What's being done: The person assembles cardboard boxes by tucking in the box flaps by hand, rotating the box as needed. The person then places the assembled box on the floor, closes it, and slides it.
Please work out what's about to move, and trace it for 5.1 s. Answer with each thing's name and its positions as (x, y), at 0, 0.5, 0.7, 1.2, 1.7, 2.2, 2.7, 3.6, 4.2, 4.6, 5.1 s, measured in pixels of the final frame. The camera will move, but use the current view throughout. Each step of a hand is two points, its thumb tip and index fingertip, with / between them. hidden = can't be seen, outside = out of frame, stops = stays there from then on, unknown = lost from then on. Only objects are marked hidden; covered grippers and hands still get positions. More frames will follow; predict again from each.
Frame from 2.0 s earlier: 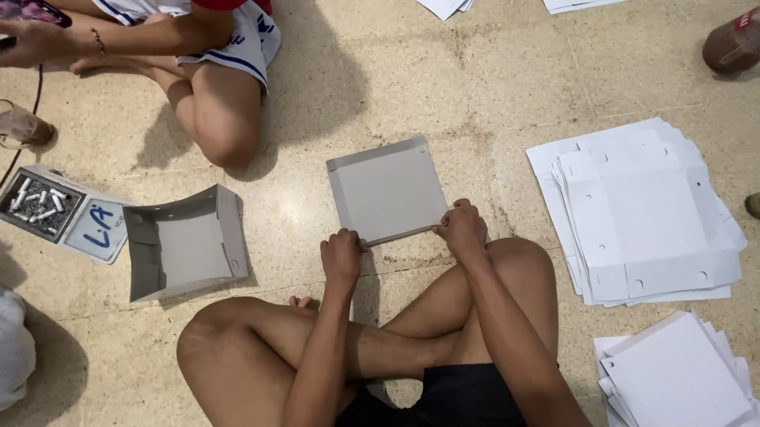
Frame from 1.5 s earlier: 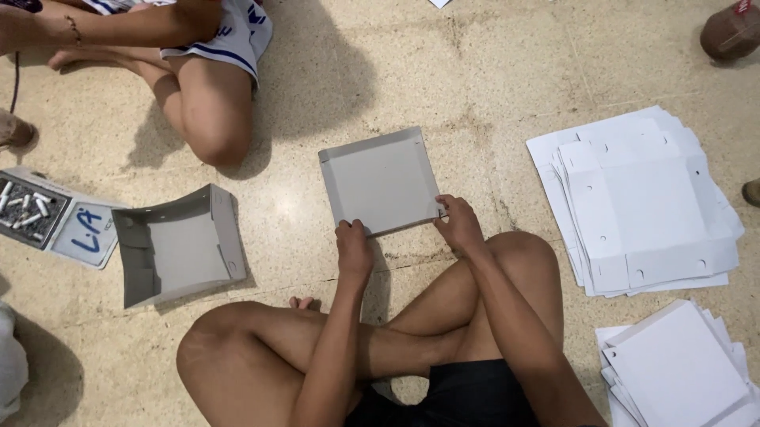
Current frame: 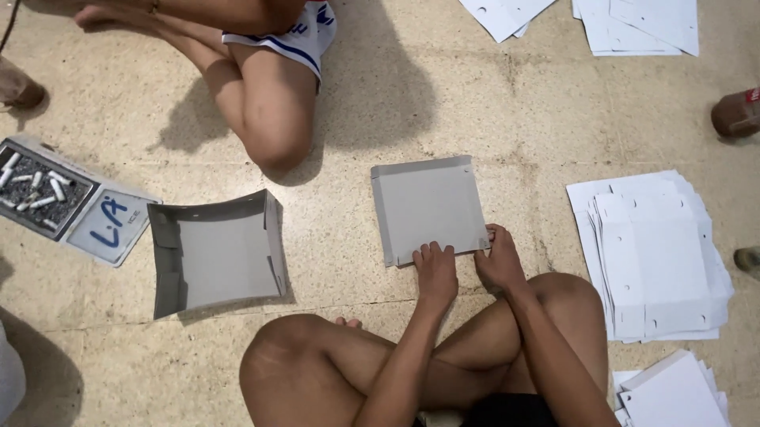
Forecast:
shallow gray cardboard box lid: (429, 210) (427, 211) (427, 211) (432, 212) (430, 207) (432, 206) (434, 203) (435, 211) (443, 199) (440, 200) (436, 204)
left hand: (441, 274)/(449, 261) (430, 271)/(438, 259) (394, 273)/(399, 263) (388, 273)/(387, 261) (401, 262)/(388, 264) (408, 255)/(402, 246) (419, 276)/(416, 254) (424, 272)/(422, 256) (415, 247)/(415, 245) (411, 248)/(413, 251) (407, 254)/(413, 257)
right hand: (475, 248)/(486, 229) (479, 258)/(477, 231) (477, 260)/(474, 246) (482, 257)/(490, 250) (484, 251)/(490, 250) (483, 248)/(494, 236) (483, 255)/(482, 244) (461, 258)/(456, 259) (441, 255)/(437, 257) (449, 247)/(444, 252) (477, 239)/(478, 245)

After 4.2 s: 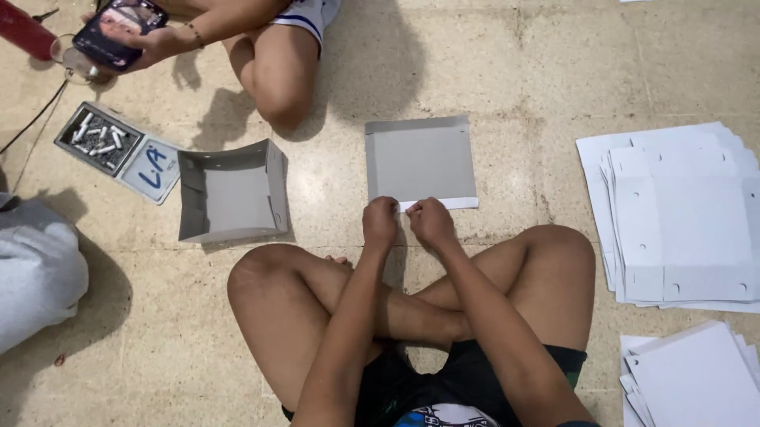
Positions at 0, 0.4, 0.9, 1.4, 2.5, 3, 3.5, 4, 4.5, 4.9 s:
shallow gray cardboard box lid: (420, 164) (417, 164) (414, 168) (416, 167) (420, 169) (418, 168) (417, 166) (414, 170) (425, 175) (426, 179)
left hand: (393, 207)/(394, 206) (390, 208)/(390, 210) (384, 212)/(387, 214) (386, 208)/(390, 212) (385, 210)/(391, 214) (388, 211)/(391, 212) (388, 215)/(390, 211) (397, 209)/(391, 193) (409, 218)/(390, 190) (405, 219)/(388, 190)
right hand: (413, 214)/(411, 217) (420, 207)/(418, 213) (452, 204)/(455, 211) (435, 208)/(438, 213) (428, 209)/(430, 214) (430, 205)/(433, 211) (467, 204)/(469, 204) (431, 228)/(432, 219) (441, 224)/(436, 215) (442, 223)/(437, 219)

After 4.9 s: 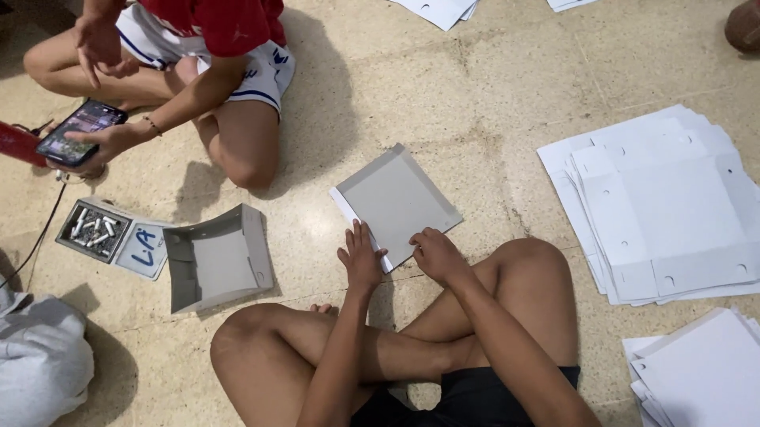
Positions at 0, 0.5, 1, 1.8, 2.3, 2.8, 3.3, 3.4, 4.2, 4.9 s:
shallow gray cardboard box lid: (395, 208) (388, 204) (385, 201) (381, 206) (381, 205) (387, 213) (372, 214) (374, 216) (377, 215) (384, 217)
left hand: (384, 250)/(363, 224) (376, 250)/(359, 222) (371, 245)/(357, 223) (396, 254)/(392, 232) (405, 260)/(396, 252) (392, 274)/(394, 267) (359, 268)/(361, 265) (358, 271)/(360, 268) (360, 270)/(358, 270) (345, 261)/(347, 254)
right hand: (417, 248)/(413, 245) (439, 228)/(444, 208) (434, 232)/(435, 215) (418, 246)/(421, 231) (420, 246)/(420, 230) (427, 245)/(429, 228) (440, 241)/(435, 224) (440, 240)/(437, 228) stops

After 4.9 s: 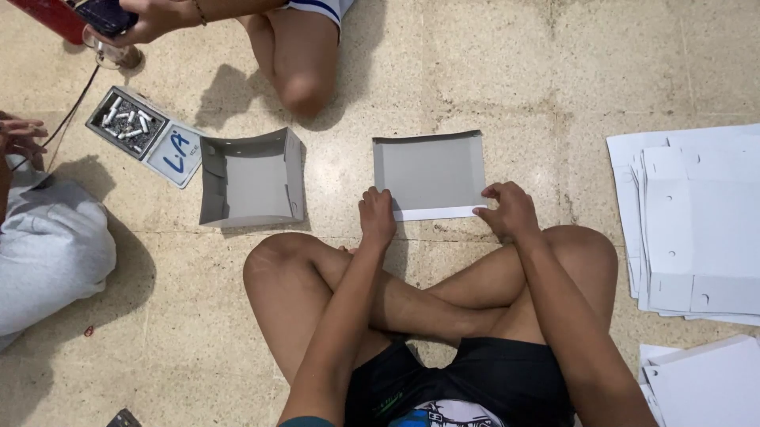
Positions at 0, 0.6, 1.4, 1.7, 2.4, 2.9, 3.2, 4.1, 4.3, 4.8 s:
shallow gray cardboard box lid: (430, 176) (433, 178) (428, 173) (424, 166) (426, 175) (425, 182) (424, 182) (422, 184) (424, 187) (429, 196)
left hand: (381, 212)/(385, 206) (403, 224)/(407, 217) (412, 228)/(418, 213) (407, 227)/(416, 205) (405, 234)/(416, 216) (401, 217)/(403, 219) (417, 226)/(416, 223) (417, 223)/(415, 225) (416, 226)/(415, 225) (399, 240)/(405, 224)
right hand: (482, 214)/(487, 199) (481, 216)/(481, 214) (435, 219)/(434, 220) (453, 215)/(450, 216) (447, 217)/(450, 221) (479, 219)/(485, 222) (477, 219)/(483, 223) (454, 219)/(457, 224) (457, 219)/(458, 225) (455, 243)/(466, 225)

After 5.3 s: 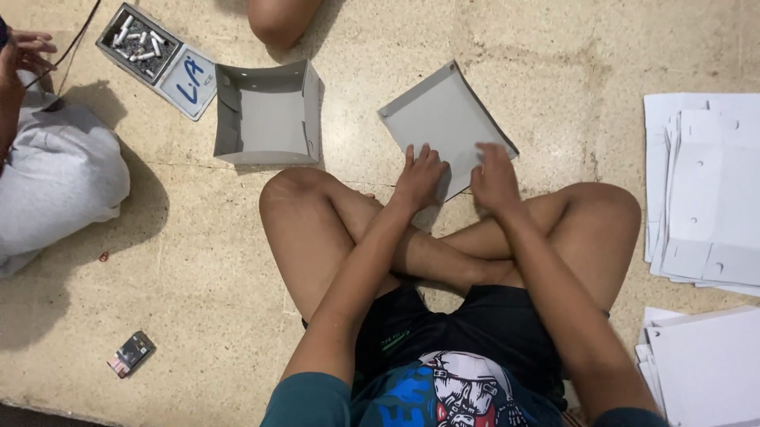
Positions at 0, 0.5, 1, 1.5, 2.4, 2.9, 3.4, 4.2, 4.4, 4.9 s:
shallow gray cardboard box lid: (448, 132) (455, 123) (462, 117) (451, 119) (451, 119) (452, 121) (462, 120) (459, 108) (457, 103) (445, 108)
left hand: (434, 195)/(442, 167) (419, 160)/(424, 132) (397, 176)/(419, 168) (391, 179)/(401, 169) (390, 170)/(392, 169) (399, 163)/(398, 160) (417, 153)/(420, 163) (410, 155)/(404, 157) (406, 153)/(408, 157) (393, 157)/(396, 154)
right hand: (480, 168)/(476, 143) (504, 165)/(514, 149) (520, 166)/(508, 155) (508, 181)/(499, 159) (501, 171)/(505, 173) (500, 173)/(499, 159) (495, 187)/(494, 164) (498, 166)/(507, 161) (500, 160)/(502, 131) (344, 288)/(330, 251)

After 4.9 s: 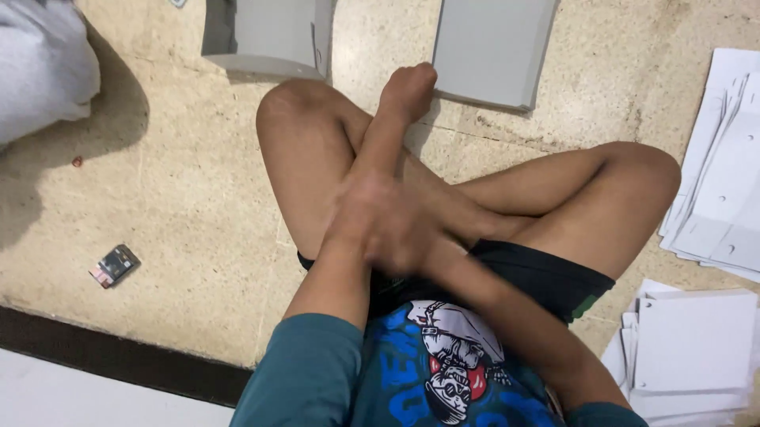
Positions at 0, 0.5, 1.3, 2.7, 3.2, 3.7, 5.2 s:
shallow gray cardboard box lid: (494, 38) (494, 25) (495, 25) (505, 40) (512, 44) (524, 64) (499, 67)
left hand: (419, 91)/(423, 88) (425, 85)/(428, 79) (427, 89)/(430, 83) (446, 98)/(437, 97) (442, 95)/(449, 84) (453, 101)/(441, 80) (494, 143)/(502, 139)
right hand: (357, 247)/(345, 201) (327, 381)/(285, 338) (334, 262)/(332, 247) (561, 120)/(598, 81) (550, 105)/(555, 90) (562, 117)/(569, 103) (512, 133)/(526, 126)

